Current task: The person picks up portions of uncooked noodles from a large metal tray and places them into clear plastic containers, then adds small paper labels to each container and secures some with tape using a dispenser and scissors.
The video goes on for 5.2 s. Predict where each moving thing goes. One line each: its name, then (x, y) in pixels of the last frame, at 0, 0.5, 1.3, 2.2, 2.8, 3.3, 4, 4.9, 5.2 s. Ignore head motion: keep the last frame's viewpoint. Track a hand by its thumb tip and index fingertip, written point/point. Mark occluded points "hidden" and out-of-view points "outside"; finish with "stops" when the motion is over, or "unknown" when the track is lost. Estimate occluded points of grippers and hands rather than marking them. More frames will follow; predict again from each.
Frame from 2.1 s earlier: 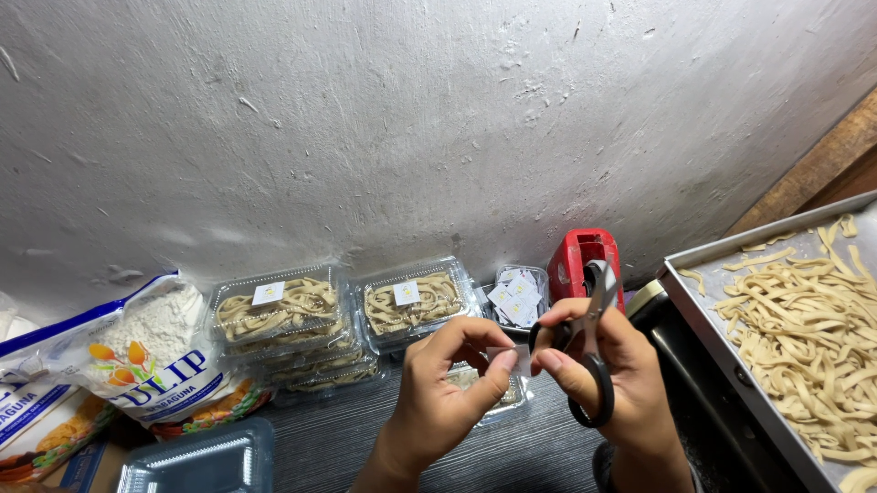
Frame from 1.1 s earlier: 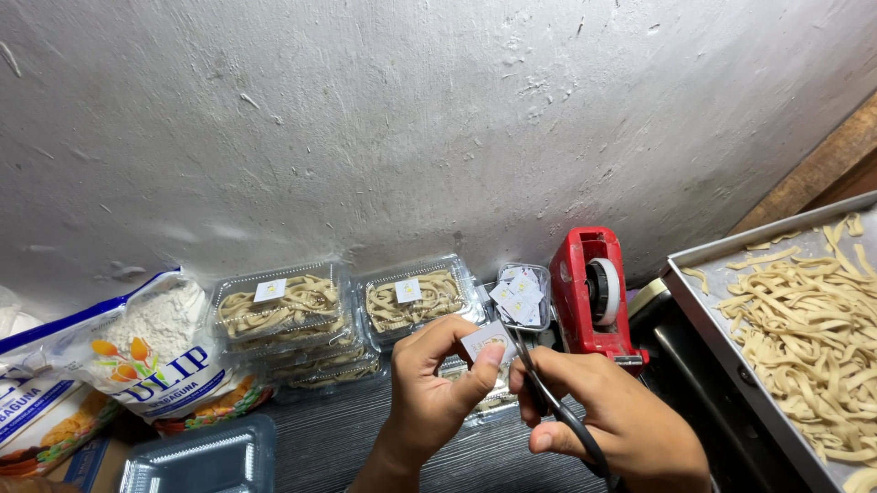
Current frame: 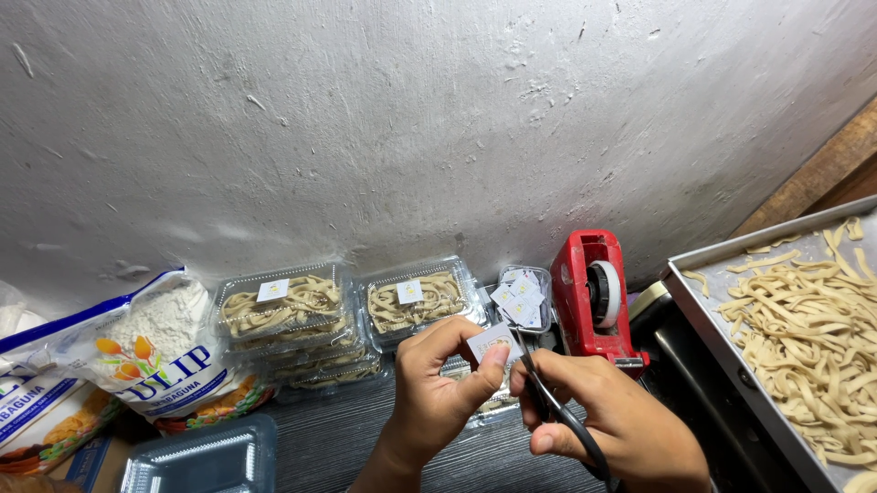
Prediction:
black-handled scissors: (541, 389) (543, 390) (541, 389) (599, 362) (545, 383) (529, 392) stops
small white paper label: (495, 345) (494, 345) (485, 342) (523, 365) (484, 342) stops
left hand: (503, 350)/(487, 363) (502, 349)/(486, 361) (499, 347)/(489, 360) (528, 369)/(512, 374) (495, 350)/(494, 356) (496, 346)/(491, 362) (499, 345)/(498, 372) (500, 345)/(497, 360) (496, 346)/(492, 360)
right hand: (530, 440)/(522, 404) (531, 442)/(525, 408) (516, 441)/(532, 409) (549, 374)/(557, 330) (536, 433)/(516, 397) (519, 445)/(509, 410) (517, 440)/(513, 410) (520, 444)/(515, 410) (510, 440)/(513, 405)

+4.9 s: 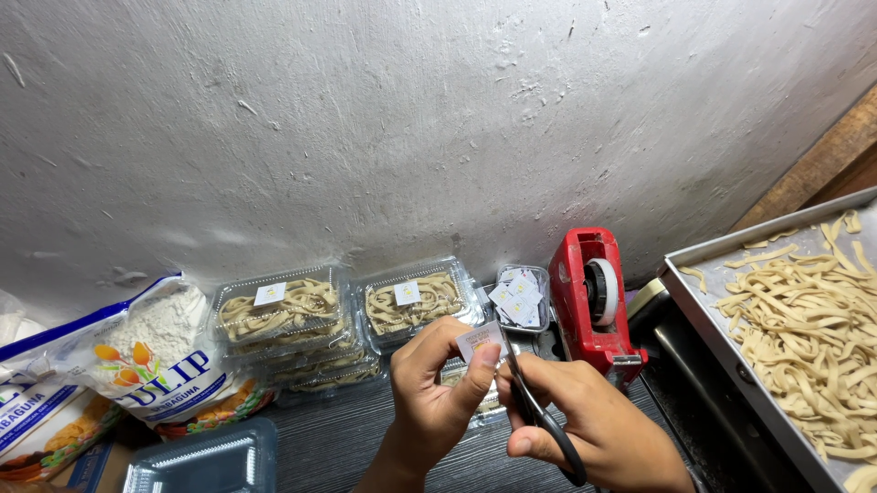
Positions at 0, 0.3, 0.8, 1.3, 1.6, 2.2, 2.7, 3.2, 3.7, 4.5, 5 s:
black-handled scissors: (525, 392) (523, 390) (524, 389) (597, 348) (591, 353) (626, 264) (623, 245) (635, 241) (621, 225) (603, 218) (603, 218)
small white paper label: (481, 342) (478, 342) (473, 340) (513, 364) (514, 355) (496, 345) (492, 345) (496, 344) (497, 344) (644, 355) (627, 369)
left hand: (493, 346)/(490, 361) (489, 347)/(485, 360) (485, 344)/(484, 355) (526, 372)/(499, 384) (508, 356)/(499, 364) (496, 352)/(499, 341) (493, 352)/(494, 342) (498, 351)/(498, 342) (497, 352)/(499, 341) (637, 348)/(645, 344) (613, 370)/(615, 367)
right hand: (512, 444)/(509, 411) (503, 441)/(508, 406) (494, 432)/(510, 408) (544, 369)/(551, 331) (545, 367)/(556, 324) (630, 274)/(630, 261) (646, 247)/(638, 249) (643, 245)/(641, 227) (608, 236)/(635, 196) (677, 329)/(650, 326) (643, 336)/(645, 345)

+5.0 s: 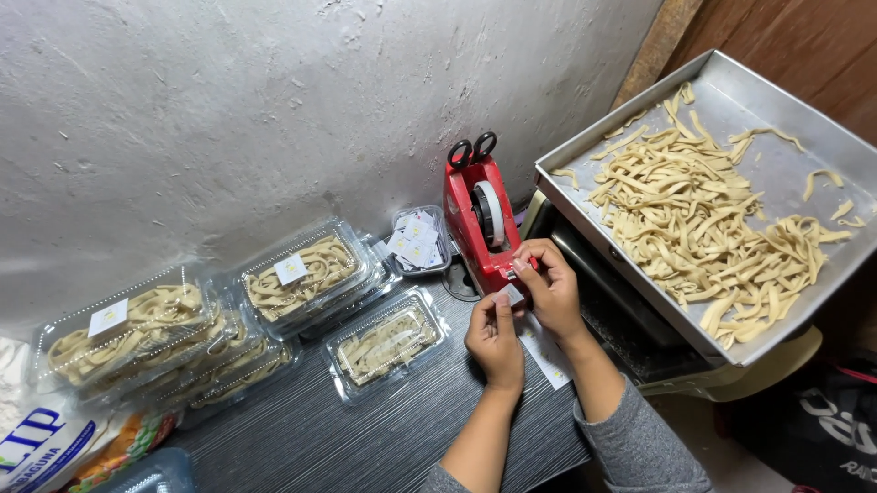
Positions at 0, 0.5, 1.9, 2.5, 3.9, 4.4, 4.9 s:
small white paper label: (511, 294) (527, 287) (520, 293) (528, 290) stops
left hand: (502, 298)/(504, 294) (516, 291)/(520, 284) (507, 297)/(510, 289) (520, 292)/(510, 282) (520, 292)/(512, 281) (524, 292)/(510, 277) (522, 289)/(520, 284)
right hand: (515, 261)/(520, 268) (546, 291)/(548, 301) (535, 309)/(556, 297) (536, 311)/(557, 298) (533, 308)/(563, 315) stops

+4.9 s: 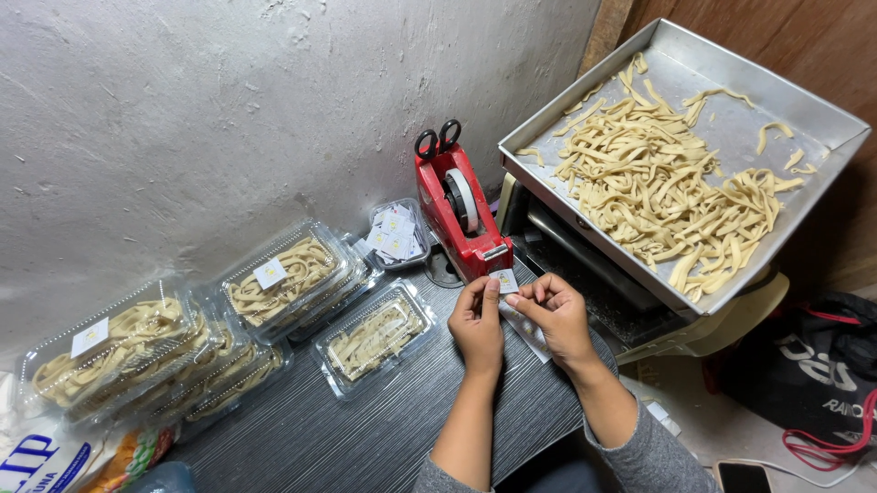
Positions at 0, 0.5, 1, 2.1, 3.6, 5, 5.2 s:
small white paper label: (504, 282) (507, 280) (504, 280) (498, 274) (371, 322) (357, 324) (356, 325)
left hand: (495, 281)/(493, 276) (501, 286)/(499, 278) (503, 285)/(503, 278) (501, 281)/(504, 288) (369, 360)/(353, 348) stops
right hand: (506, 298)/(537, 301) (513, 295)/(543, 297) (509, 297)/(537, 301) (494, 261)/(494, 267) (379, 314)/(380, 313) (364, 317)/(368, 312) (363, 318)/(366, 312)

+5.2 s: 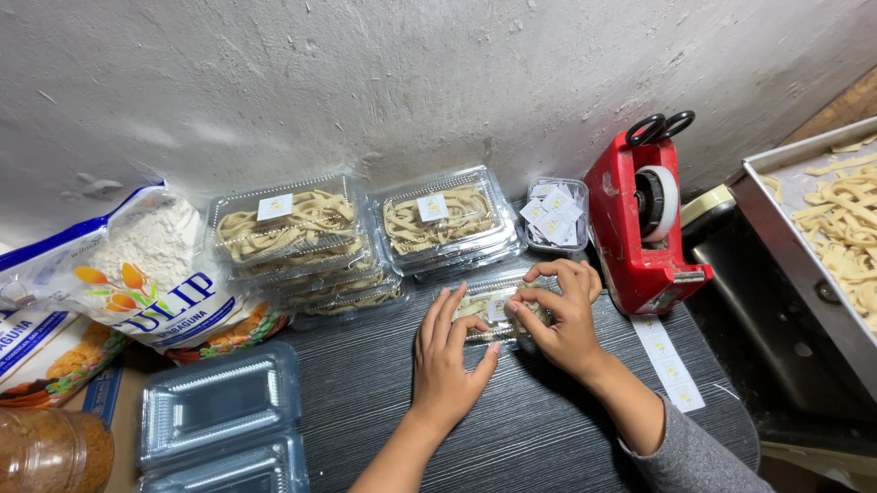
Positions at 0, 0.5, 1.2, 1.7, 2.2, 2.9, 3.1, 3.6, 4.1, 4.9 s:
right hand: (509, 305)/(513, 300) (521, 311)/(518, 310) (512, 312)/(513, 308) (508, 311)/(511, 306) (503, 310)/(510, 308) (502, 310)/(511, 307) (500, 311)/(502, 306) (501, 326)/(485, 303) (509, 318)/(491, 302) (511, 316)/(495, 315)

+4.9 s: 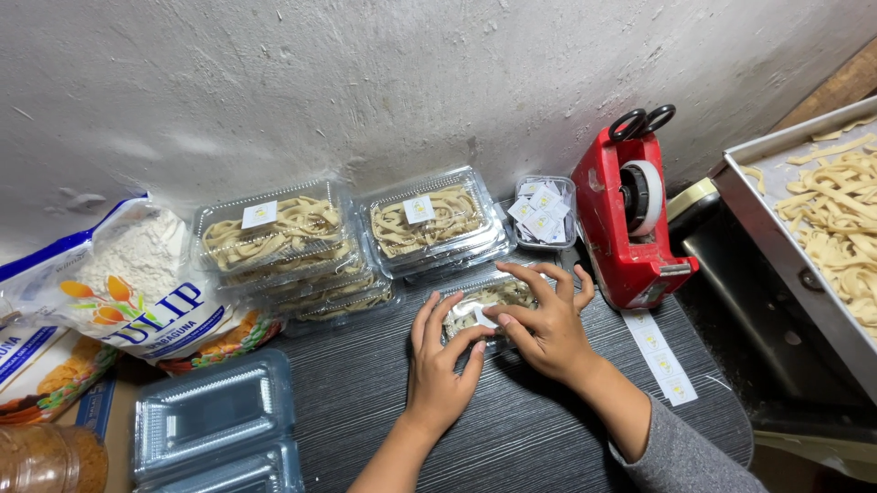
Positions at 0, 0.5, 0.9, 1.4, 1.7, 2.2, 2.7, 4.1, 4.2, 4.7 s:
small white paper label: (484, 315) (484, 315) (484, 315) (484, 315) (484, 315) (484, 315) (484, 315) (484, 315) (484, 315) (465, 317)
left hand: (480, 344)/(491, 334) (480, 344)/(491, 334) (480, 344)/(491, 334) (481, 343)/(488, 332) (479, 343)/(486, 330) (478, 343)/(489, 333) (478, 346)/(486, 347) (480, 340)/(449, 296) (485, 340)/(441, 288) (485, 343)/(421, 298)
right hand: (500, 315)/(486, 314) (496, 315)/(479, 304) (505, 306)/(493, 302) (491, 321)/(479, 307) (486, 325)/(474, 303) (500, 310)/(481, 304) (501, 308)/(482, 309) (518, 290)/(513, 276) (520, 289)/(534, 246) (523, 293)/(519, 254)

